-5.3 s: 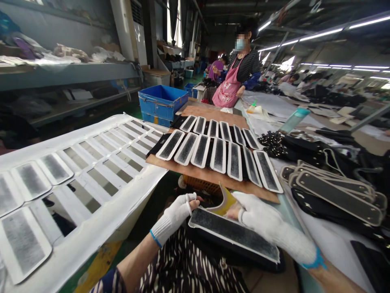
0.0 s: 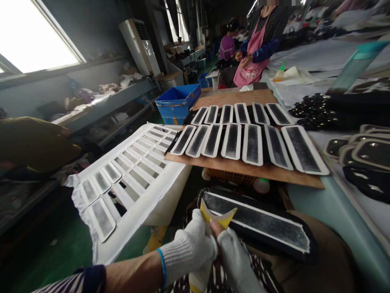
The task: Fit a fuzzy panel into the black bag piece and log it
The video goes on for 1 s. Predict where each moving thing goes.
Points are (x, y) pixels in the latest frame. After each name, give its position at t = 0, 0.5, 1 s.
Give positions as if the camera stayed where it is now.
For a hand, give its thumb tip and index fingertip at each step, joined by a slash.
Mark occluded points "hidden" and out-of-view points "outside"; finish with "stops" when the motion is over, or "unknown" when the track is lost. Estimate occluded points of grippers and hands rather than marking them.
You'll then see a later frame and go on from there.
yellow scraper with cream handle: hidden (230, 242) (232, 234)

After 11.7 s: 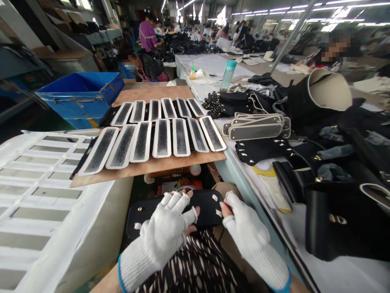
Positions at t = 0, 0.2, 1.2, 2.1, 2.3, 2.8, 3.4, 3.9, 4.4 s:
left hand: (192, 228)/(197, 210) (194, 228)/(198, 210) (161, 200)/(165, 192) (135, 214)/(135, 204) (134, 209)/(137, 202) (137, 203)/(143, 200) (142, 196)/(147, 200) (139, 202)/(144, 199) (138, 201)/(142, 200)
right hand: (224, 203)/(224, 204) (225, 193)/(225, 194) (205, 188)/(207, 187) (138, 229)/(141, 200) (139, 229)/(141, 201) (142, 215)/(144, 195) (169, 190)/(164, 188) (182, 182)/(186, 184) (210, 181)/(210, 187)

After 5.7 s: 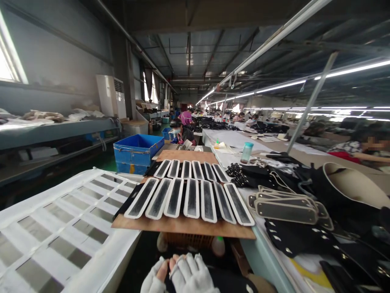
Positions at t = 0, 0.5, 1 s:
black oval bag piece with fuzzy panel: (213, 282) (205, 289) outside
right hand: (176, 263)/(173, 260) (204, 271)/(201, 267) (205, 274)/(200, 267)

